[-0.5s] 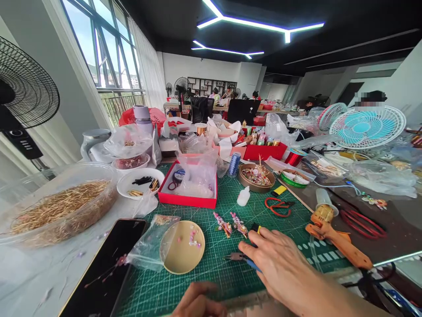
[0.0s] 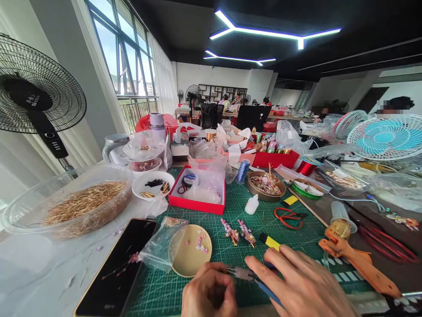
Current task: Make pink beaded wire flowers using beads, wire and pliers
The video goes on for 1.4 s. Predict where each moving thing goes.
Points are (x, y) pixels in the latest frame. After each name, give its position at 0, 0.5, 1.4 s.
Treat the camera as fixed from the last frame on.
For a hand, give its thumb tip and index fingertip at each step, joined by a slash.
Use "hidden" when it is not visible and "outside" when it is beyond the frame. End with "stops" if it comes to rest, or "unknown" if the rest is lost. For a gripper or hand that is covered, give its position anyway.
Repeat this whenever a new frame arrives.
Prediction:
blue-handled pliers: (255, 279) (265, 288) (271, 293)
right hand: (272, 276)/(251, 262) (284, 286)/(259, 272) (292, 303)/(259, 279)

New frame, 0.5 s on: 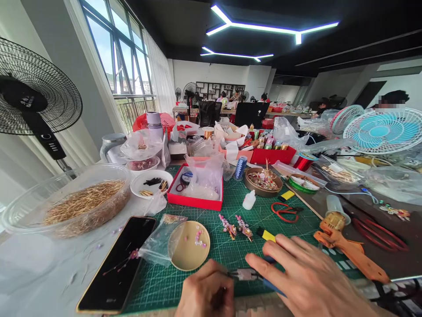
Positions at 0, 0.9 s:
blue-handled pliers: (258, 277) (266, 283)
left hand: (222, 287)/(236, 299) (226, 271)/(226, 286)
right hand: (276, 274)/(254, 263) (286, 291)/(255, 270)

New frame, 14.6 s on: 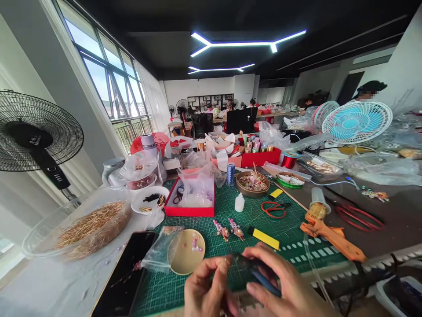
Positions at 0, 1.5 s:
blue-handled pliers: (255, 270) (271, 252)
thin metal wire piece: (230, 258) (249, 268)
left hand: (228, 259)/(231, 267) (237, 267)/(239, 272)
right hand: (251, 284)/(242, 260) (266, 259)/(262, 255)

